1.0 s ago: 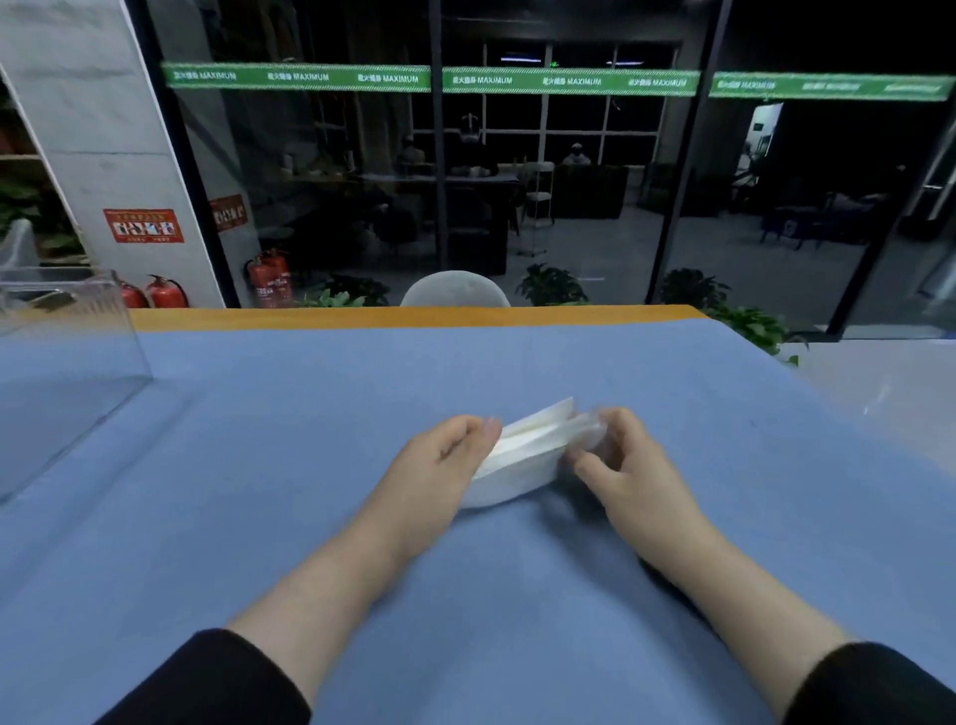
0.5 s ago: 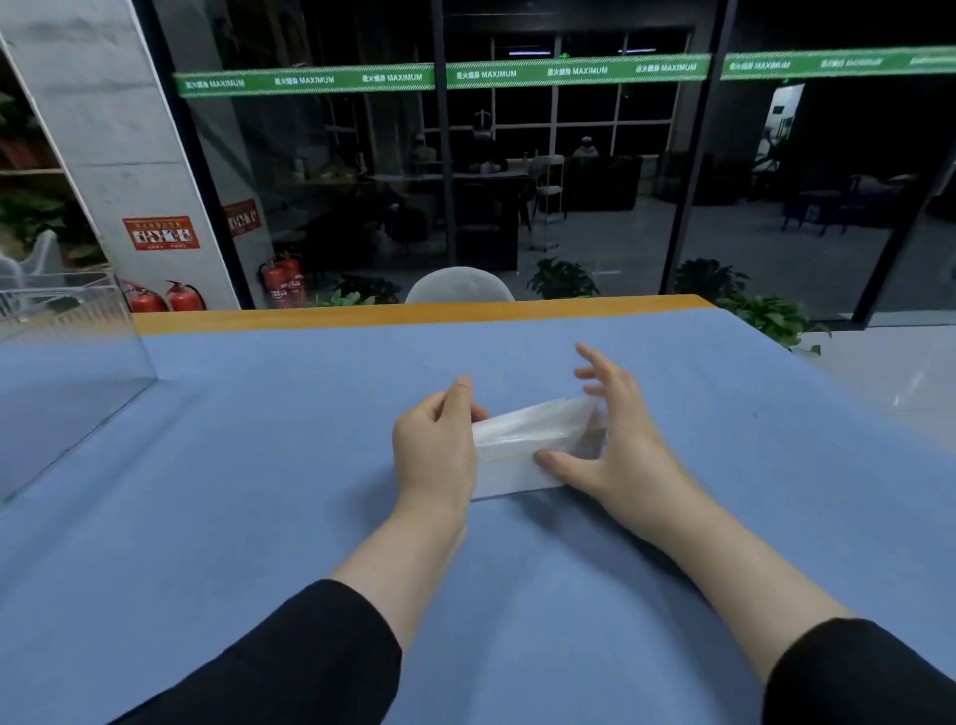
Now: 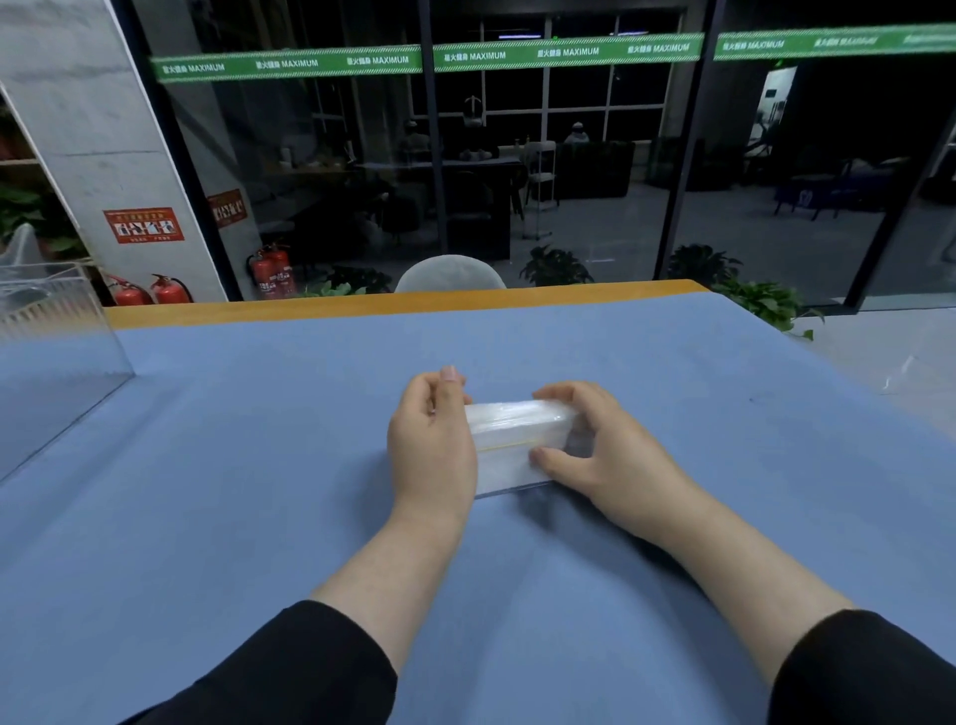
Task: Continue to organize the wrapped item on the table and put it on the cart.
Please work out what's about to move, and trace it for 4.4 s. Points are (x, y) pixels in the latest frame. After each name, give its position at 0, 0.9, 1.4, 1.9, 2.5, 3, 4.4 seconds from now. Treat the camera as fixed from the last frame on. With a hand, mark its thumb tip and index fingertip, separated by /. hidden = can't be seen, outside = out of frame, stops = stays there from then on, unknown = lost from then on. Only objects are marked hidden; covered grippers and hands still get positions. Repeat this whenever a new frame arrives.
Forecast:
bundle of plastic-wrapped white packets: (517, 442) outside hidden hidden hidden hidden hidden
left hand: (446, 368)/(470, 388) outside unknown
right hand: (532, 451)/(534, 397) outside unknown

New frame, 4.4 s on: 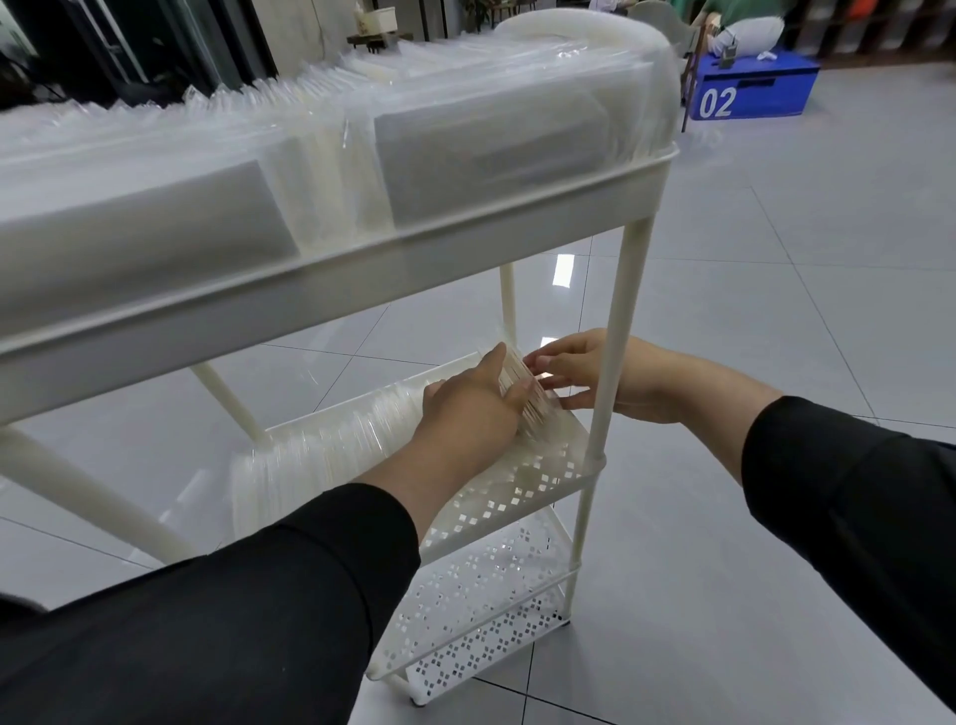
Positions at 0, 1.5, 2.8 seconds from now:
left hand: (522, 366)/(500, 337) (573, 395)/(518, 324) (577, 404)/(543, 346)
right hand: (537, 363)/(522, 372) (527, 341)/(541, 369) (547, 393)/(542, 389)

